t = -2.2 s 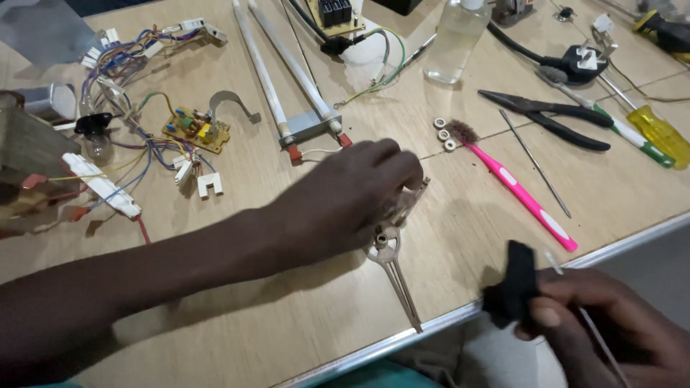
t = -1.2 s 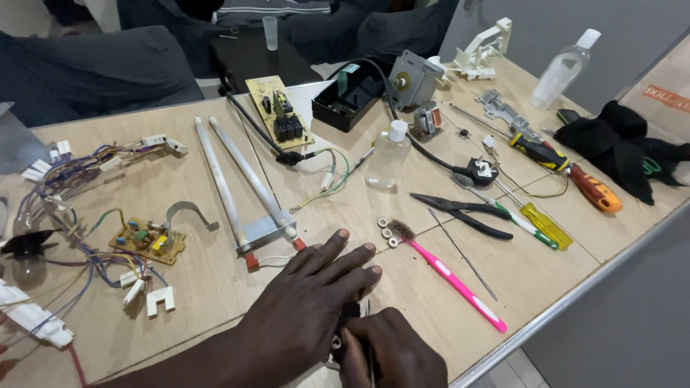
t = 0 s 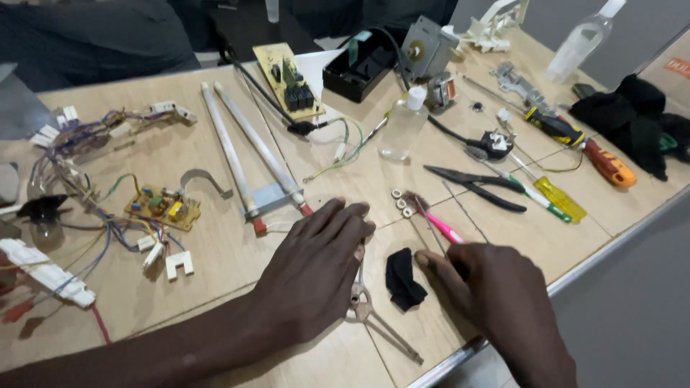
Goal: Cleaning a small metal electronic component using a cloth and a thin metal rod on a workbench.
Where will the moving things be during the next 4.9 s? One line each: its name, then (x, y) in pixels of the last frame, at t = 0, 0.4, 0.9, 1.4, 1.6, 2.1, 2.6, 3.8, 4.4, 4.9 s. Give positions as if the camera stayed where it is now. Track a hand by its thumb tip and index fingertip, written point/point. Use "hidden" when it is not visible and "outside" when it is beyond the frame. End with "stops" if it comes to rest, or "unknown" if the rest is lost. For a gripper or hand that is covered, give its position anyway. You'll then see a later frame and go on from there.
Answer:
small black cloth: (404, 279) (398, 276) (367, 289) (413, 337) (370, 302) (477, 325) (386, 286) (378, 307) (382, 288) (420, 352)
thin metal rod: (425, 239) (428, 254) stops
left hand: (356, 256)/(372, 234) (359, 254)/(367, 237) (356, 250)/(361, 233) (358, 254)/(362, 232) (363, 256)/(366, 231) (360, 254)/(363, 233) (357, 254)/(361, 238) (359, 255)/(362, 234) (352, 254)/(358, 227) (361, 255)/(360, 240)
right hand: (424, 259)/(468, 293) (397, 292)/(390, 272) (377, 302)/(362, 289) (458, 364)/(412, 349) (375, 329)/(363, 311) (491, 326)/(483, 317) (390, 288)/(391, 288) (374, 351)/(372, 300) (389, 350)/(360, 283) (440, 355)/(428, 354)

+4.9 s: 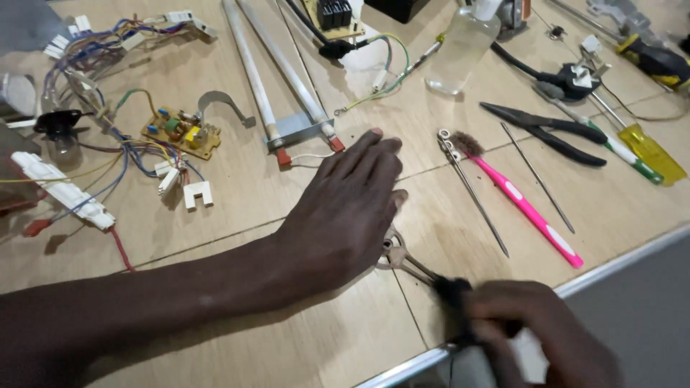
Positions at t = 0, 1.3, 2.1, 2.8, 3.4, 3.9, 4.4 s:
three-armed metal bracket: (390, 250) (367, 257) (366, 246) (363, 240) (365, 257) (358, 243) (322, 271)
small black cloth: (455, 307) (508, 284) (345, 195) (336, 179) (369, 157) (406, 141) (418, 233)
left hand: (400, 196)/(399, 181) (329, 287)/(315, 264) (351, 295)/(359, 274) (346, 274)/(342, 279) (309, 286)/(358, 260) (396, 218)/(380, 242) (385, 252)/(348, 273)
right hand: (483, 313)/(468, 311) (523, 278)/(522, 267) (346, 201)/(334, 204) (341, 182)/(348, 164) (369, 151)/(373, 145) (419, 122)/(394, 102) (450, 210)/(441, 212)

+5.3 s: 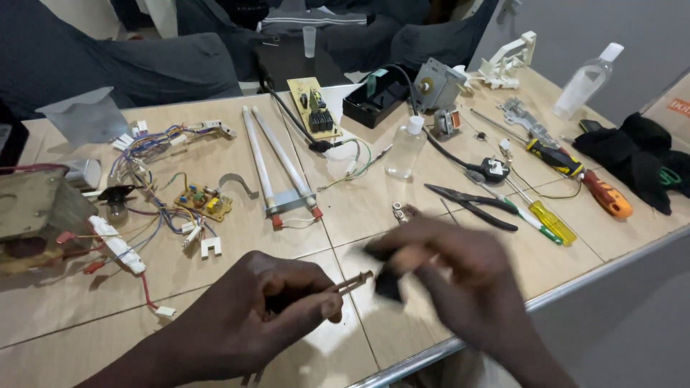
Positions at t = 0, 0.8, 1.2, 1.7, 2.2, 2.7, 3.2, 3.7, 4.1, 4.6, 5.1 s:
three-armed metal bracket: (313, 296) (226, 298) (336, 305) (232, 304) (334, 308) (224, 287) (320, 293) (282, 340) (297, 316) (291, 313) (260, 304)
small black cloth: (386, 276) (372, 329) (380, 279) (380, 342) (401, 264) (351, 323) (440, 271) (326, 272) (326, 277) (306, 298) (413, 266)
left hand: (340, 301)/(326, 329) (342, 316)/(305, 335) (341, 309)/(301, 317) (347, 325)/(307, 338) (343, 319)/(305, 324) (355, 351)/(319, 326) (312, 285)/(276, 310) (316, 291)/(283, 307) (310, 278)/(294, 306) (293, 260)/(282, 328) (279, 233)/(296, 313)
right hand: (400, 259)/(370, 248) (359, 285)/(381, 312) (394, 278)/(402, 302) (359, 299)/(396, 342) (414, 263)/(406, 289) (344, 304)/(366, 339) (460, 258)/(460, 306) (335, 304)/(323, 273) (341, 291)/(328, 271) (309, 314)/(306, 281) (425, 283)/(427, 287)

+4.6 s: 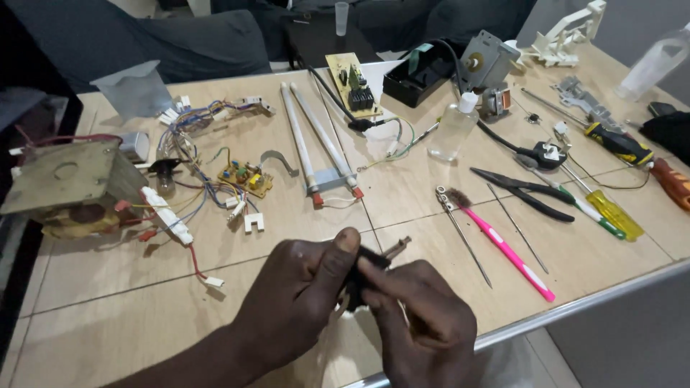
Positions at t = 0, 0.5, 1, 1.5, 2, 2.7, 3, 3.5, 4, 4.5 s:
three-armed metal bracket: (350, 289) (317, 279) (335, 292) (349, 291) (327, 288) (359, 255) (352, 256) (363, 283) (361, 280) (366, 285)
small black cloth: (364, 275) (468, 250) (377, 269) (370, 276) (451, 237) (440, 261) (418, 270) (415, 305) (421, 315) (409, 315)
left hand: (354, 236)/(339, 303) (335, 208)/(353, 289) (359, 234)/(402, 233) (362, 252)/(393, 233) (358, 239)/(393, 265) (330, 223)/(381, 245) (354, 243)/(370, 268) (372, 278)/(372, 304) (361, 266)/(370, 290) (354, 285)/(385, 268)
right hand: (368, 292)/(364, 258) (482, 267)/(482, 272) (366, 285)/(375, 283) (379, 280)/(378, 277) (476, 228)/(464, 224) (439, 262)/(455, 257) (417, 275)/(425, 273) (398, 310)/(428, 310) (431, 301)/(414, 291) (403, 302)/(412, 312)

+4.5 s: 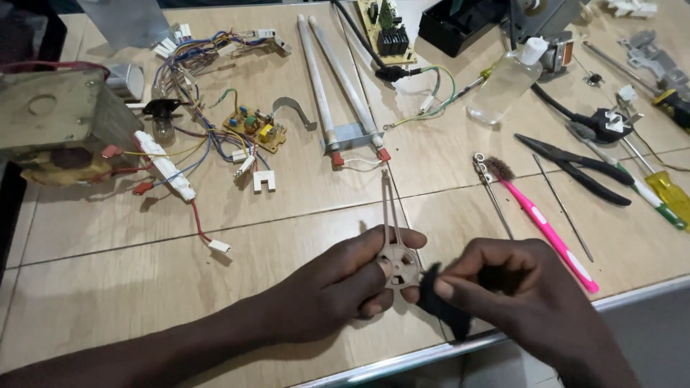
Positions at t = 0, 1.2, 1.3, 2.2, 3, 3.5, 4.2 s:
three-armed metal bracket: (398, 266) (401, 276) (402, 279) (408, 282) (356, 190) (356, 189) (406, 283)
small black cloth: (442, 301) (451, 312) (454, 315) (531, 298) (381, 317) (474, 222) (512, 282)
left hand: (385, 265)/(420, 248) (392, 262)/(430, 275) (394, 266)/(431, 277) (405, 306)/(418, 230) (364, 218)/(364, 161) (364, 218)/(370, 182) (408, 300)/(422, 250)
right hand: (436, 287)/(445, 297) (462, 311)/(454, 308) (468, 317)/(465, 310) (549, 298)/(561, 297) (440, 283)/(431, 269) (465, 226)/(474, 204) (503, 305)/(511, 258)

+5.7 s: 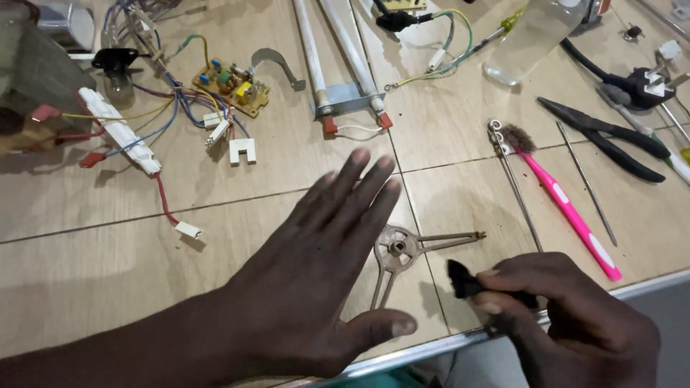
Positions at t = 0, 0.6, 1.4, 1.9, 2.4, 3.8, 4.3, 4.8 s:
three-armed metal bracket: (396, 249) (400, 246) (403, 248) (403, 249) (403, 251) (399, 257) (397, 257) (384, 260)
small black cloth: (474, 282) (437, 271) (391, 256) (428, 263) (421, 264) (420, 242) (422, 227) (499, 280)
left hand: (411, 327)/(397, 180) (377, 266)/(401, 202) (367, 263)/(407, 203) (412, 337)/(408, 200) (415, 333)/(411, 200) (415, 343)/(410, 204) (409, 341)/(410, 206) (354, 293)/(414, 205)
right hand: (474, 297)/(487, 277) (381, 292)/(377, 271) (417, 272)/(385, 263) (439, 342)/(425, 270) (454, 295)/(411, 272) (440, 300)/(416, 242) (416, 294)/(413, 233) (513, 299)/(512, 304)

